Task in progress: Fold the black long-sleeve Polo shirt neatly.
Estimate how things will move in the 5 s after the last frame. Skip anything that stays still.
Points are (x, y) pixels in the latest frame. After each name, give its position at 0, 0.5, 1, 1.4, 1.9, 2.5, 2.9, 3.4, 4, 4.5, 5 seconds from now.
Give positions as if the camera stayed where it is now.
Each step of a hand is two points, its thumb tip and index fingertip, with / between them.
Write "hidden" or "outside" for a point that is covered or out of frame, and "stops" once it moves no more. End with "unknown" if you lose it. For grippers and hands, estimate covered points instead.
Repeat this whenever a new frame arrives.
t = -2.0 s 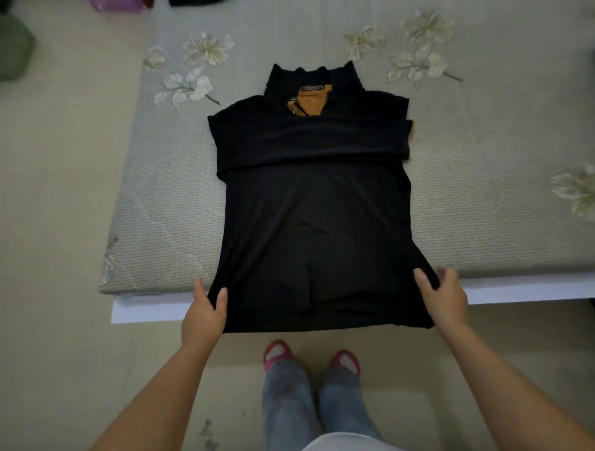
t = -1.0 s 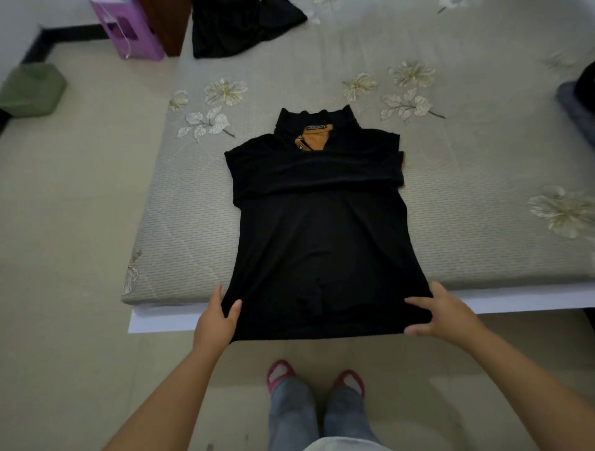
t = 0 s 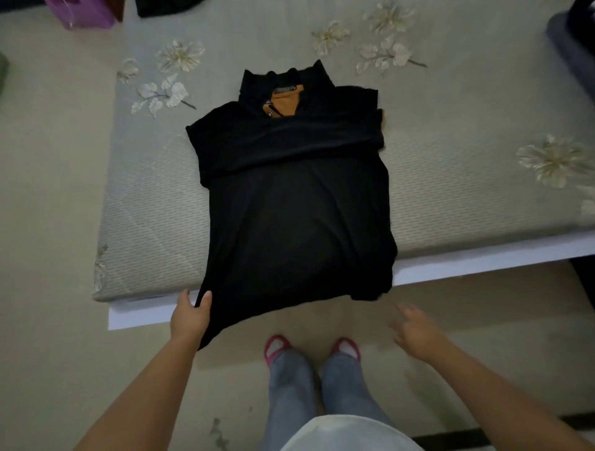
black long-sleeve polo shirt: (297, 200) (297, 192) (306, 230) (306, 216) (293, 163) (295, 159) (297, 153) (296, 154) (296, 140) (293, 137) (296, 148)
left hand: (208, 291)/(186, 288) (212, 292)/(188, 283) (220, 343)/(189, 329) (207, 277)/(176, 261) (189, 146)/(160, 144) (206, 130)/(208, 137) (217, 123)/(195, 114) (204, 107)/(191, 102) (220, 153)/(196, 145) (199, 186)/(192, 187) (224, 189)/(208, 187)
right hand: (384, 328)/(386, 328) (384, 270)/(383, 275) (427, 315)/(437, 300) (421, 234)/(429, 215) (386, 114)/(399, 117) (369, 104)/(365, 93) (372, 97)/(390, 93) (361, 81)/(362, 81) (368, 111)/(380, 112) (403, 145)/(408, 150) (385, 153)/(413, 160)

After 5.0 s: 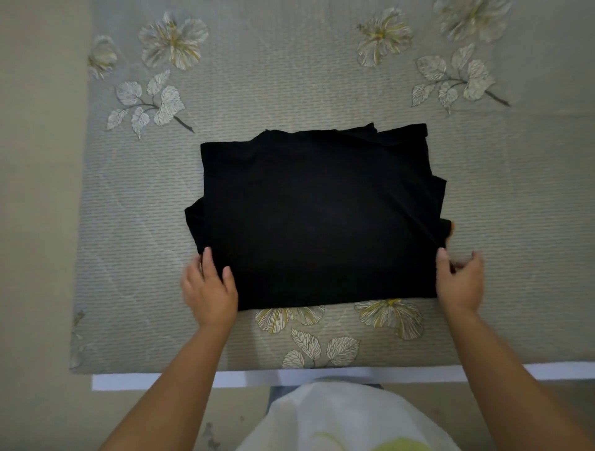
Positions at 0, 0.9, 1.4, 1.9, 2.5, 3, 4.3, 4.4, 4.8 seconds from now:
black long-sleeve polo shirt: (322, 219) (386, 228) (373, 229) (265, 229) (248, 224) (260, 217) (354, 264) (399, 278) outside
left hand: (225, 267)/(206, 255) (433, 201)/(425, 183) (433, 181)/(434, 156) (253, 192)/(258, 168) (224, 207)/(229, 185) (240, 263)/(249, 231) (329, 252)/(336, 189) (363, 266)/(375, 194) outside
right hand: (439, 246)/(472, 253) (431, 248)/(458, 247) (427, 240)/(438, 235) (225, 273)/(257, 254) (256, 300)/(287, 296) (290, 272)/(325, 265) (385, 281)/(444, 260) (420, 303)/(490, 278) outside

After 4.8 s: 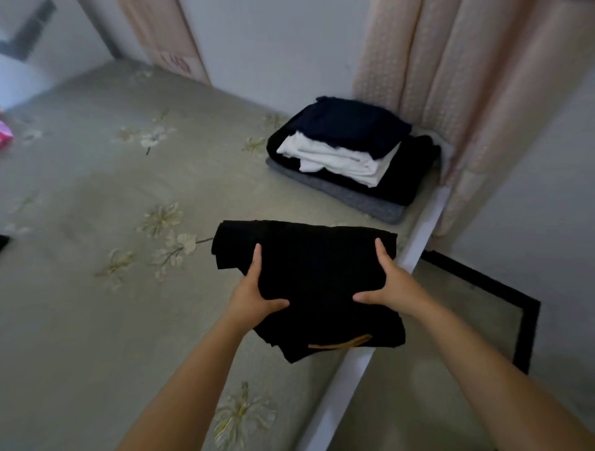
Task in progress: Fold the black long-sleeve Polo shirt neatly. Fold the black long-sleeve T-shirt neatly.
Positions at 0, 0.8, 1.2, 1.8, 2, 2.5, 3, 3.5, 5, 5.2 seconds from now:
black long-sleeve polo shirt: (311, 281) (357, 71) (364, 110) (379, 85) (379, 85) hidden hidden hidden hidden hidden
left hand: (289, 301)/(256, 240) (325, 79)/(321, 40) (346, 113)/(339, 108) (335, 107)/(321, 99) (306, 110)/(280, 103) unknown
right hand: (349, 295)/(374, 235) (370, 87)/(404, 60) (371, 124)/(390, 123) (361, 93)/(361, 81) (337, 85)/(328, 70) outside unknown

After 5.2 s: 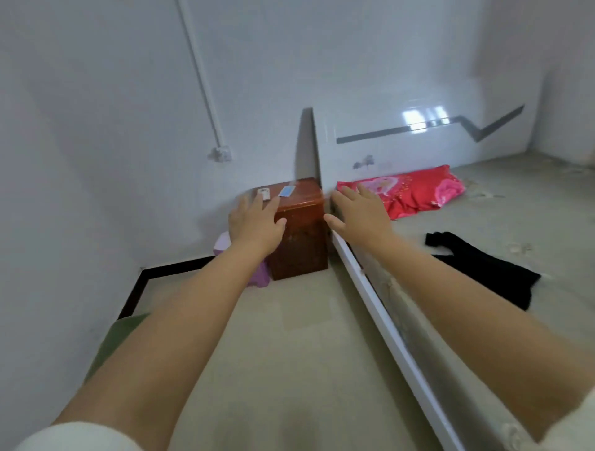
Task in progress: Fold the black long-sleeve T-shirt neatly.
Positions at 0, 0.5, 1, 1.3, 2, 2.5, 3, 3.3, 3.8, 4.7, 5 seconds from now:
black long-sleeve T-shirt: (493, 272) (493, 272) (493, 272) (458, 279) (455, 283) (457, 280) (464, 272) (465, 286) (466, 295) (470, 300) (472, 299)
left hand: (282, 214)/(274, 192) (396, 208)/(395, 197) (404, 243)/(397, 245) (411, 254)/(404, 261) (427, 236)/(426, 234) (416, 261)/(417, 258) (468, 263)/(469, 266) (467, 281)/(464, 284) (470, 268)/(461, 267) (470, 276)/(468, 266) (479, 270)/(483, 260)
right hand: (323, 212)/(331, 189) (465, 213)/(476, 206) (428, 258)/(443, 255) (423, 281)/(435, 277) (460, 240)/(472, 244) (459, 289)/(470, 294) (462, 285)/(457, 290) (482, 289)/(483, 298) (551, 339)/(559, 362) (526, 297)/(533, 298) (530, 297)/(541, 296)

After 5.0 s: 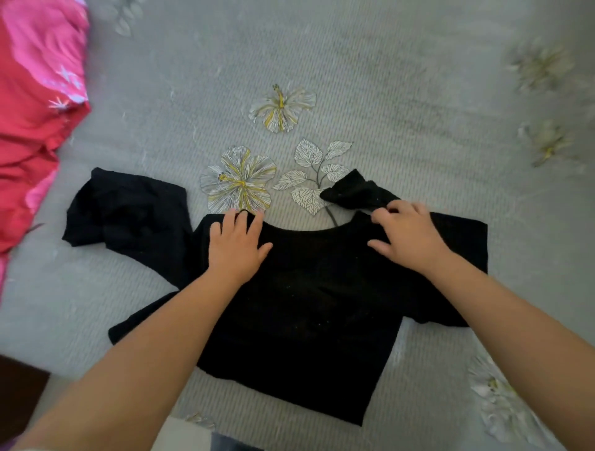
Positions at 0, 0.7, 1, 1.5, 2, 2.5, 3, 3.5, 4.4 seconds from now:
black long-sleeve T-shirt: (302, 302) (296, 299) (302, 281) hidden hidden outside (298, 271) (300, 206) (307, 211)
left hand: (267, 236)/(255, 203) (255, 213)/(269, 192) (201, 159)/(230, 133) unknown
right hand: (366, 237)/(371, 214) (378, 215)/(375, 205) (410, 180)/(411, 170) unknown

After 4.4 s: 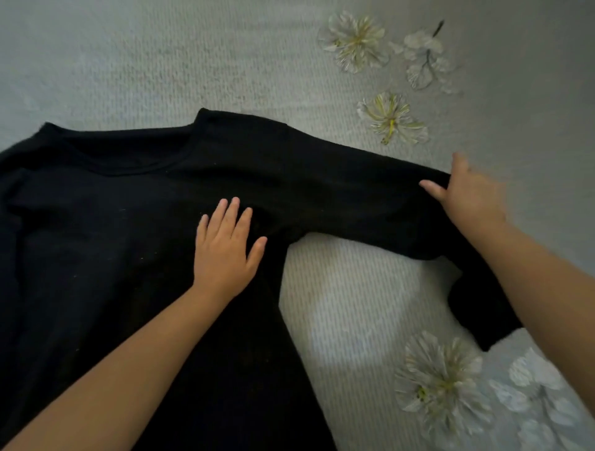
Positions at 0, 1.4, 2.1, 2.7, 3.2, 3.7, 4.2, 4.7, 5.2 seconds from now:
black long-sleeve T-shirt: (149, 298) (171, 385) (205, 425) (193, 420) (274, 335) (321, 289) (250, 348) (197, 374) (157, 344)
left hand: (264, 233)/(246, 205) outside outside (296, 432)/(277, 379) (412, 259)/(364, 230) (414, 241)/(398, 209) (266, 297)/(238, 265) outside outside
right hand: (425, 177)/(464, 153) outside/(386, 429) outside (526, 347)/(531, 328) (540, 232)/(556, 234) (584, 261)/outside (498, 213)/(538, 172) (93, 234)/(131, 182) (4, 279)/(25, 213)

